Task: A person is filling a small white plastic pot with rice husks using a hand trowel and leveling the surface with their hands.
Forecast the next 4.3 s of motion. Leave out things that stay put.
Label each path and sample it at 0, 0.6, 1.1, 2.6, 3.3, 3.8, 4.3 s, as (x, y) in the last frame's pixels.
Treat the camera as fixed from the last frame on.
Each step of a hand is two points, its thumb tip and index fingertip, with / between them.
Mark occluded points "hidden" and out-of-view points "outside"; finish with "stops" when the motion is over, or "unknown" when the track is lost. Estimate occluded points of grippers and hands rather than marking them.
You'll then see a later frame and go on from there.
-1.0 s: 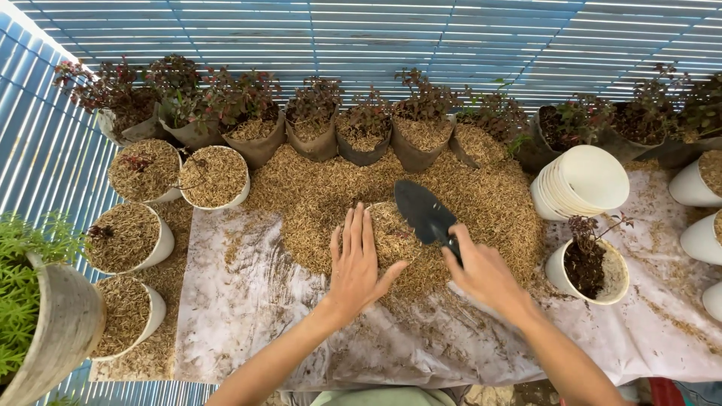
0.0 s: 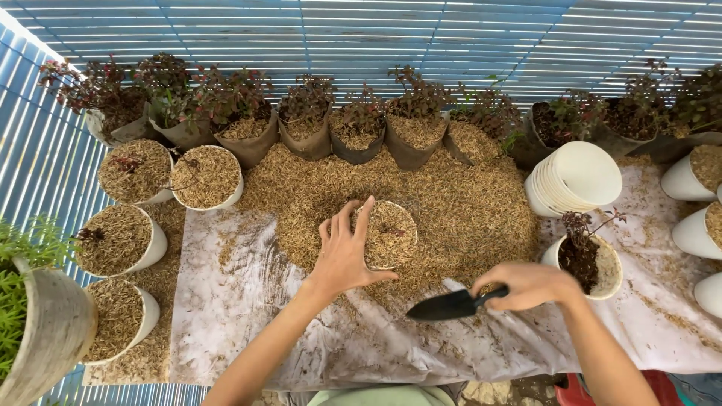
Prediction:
black hand trowel: (457, 303) (435, 242) (397, 255) (409, 211) (442, 215) (434, 231) (442, 210)
small white pot filled with rice husks: (384, 235) (360, 216) (347, 216) (384, 250) stops
left hand: (401, 279)/(371, 194) (373, 255)/(330, 164) (358, 254)/(314, 165) (379, 292)/(376, 211) (382, 257)/(388, 209) (391, 272)/(377, 227) (391, 266)/(381, 206)
right hand: (488, 305)/(468, 297) (457, 269)/(446, 255) (418, 275)/(409, 268) (414, 228)/(410, 220) (470, 232)/(458, 215) (458, 260)/(455, 243) (457, 235)/(458, 224)

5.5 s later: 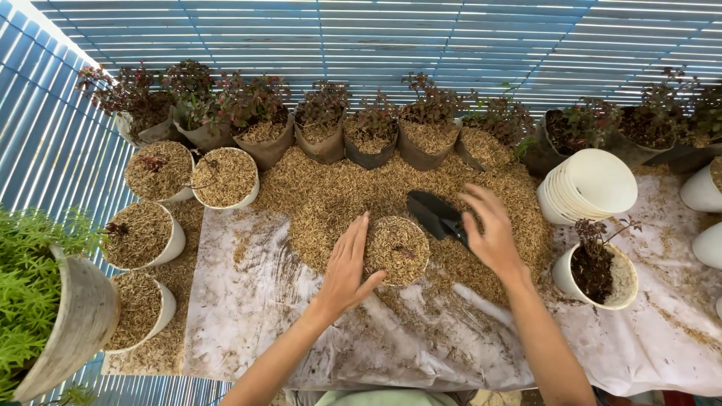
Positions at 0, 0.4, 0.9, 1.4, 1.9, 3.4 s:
small white pot filled with rice husks: (396, 250) (395, 251) (397, 250) (395, 249) (269, 234) (217, 245)
left hand: (391, 272)/(370, 220) (396, 288)/(372, 220) (403, 288)/(371, 210) (401, 286)/(367, 207) (305, 261)/(215, 227) (334, 256)/(324, 221)
right hand: (464, 212)/(457, 192) (491, 208)/(489, 191) stops

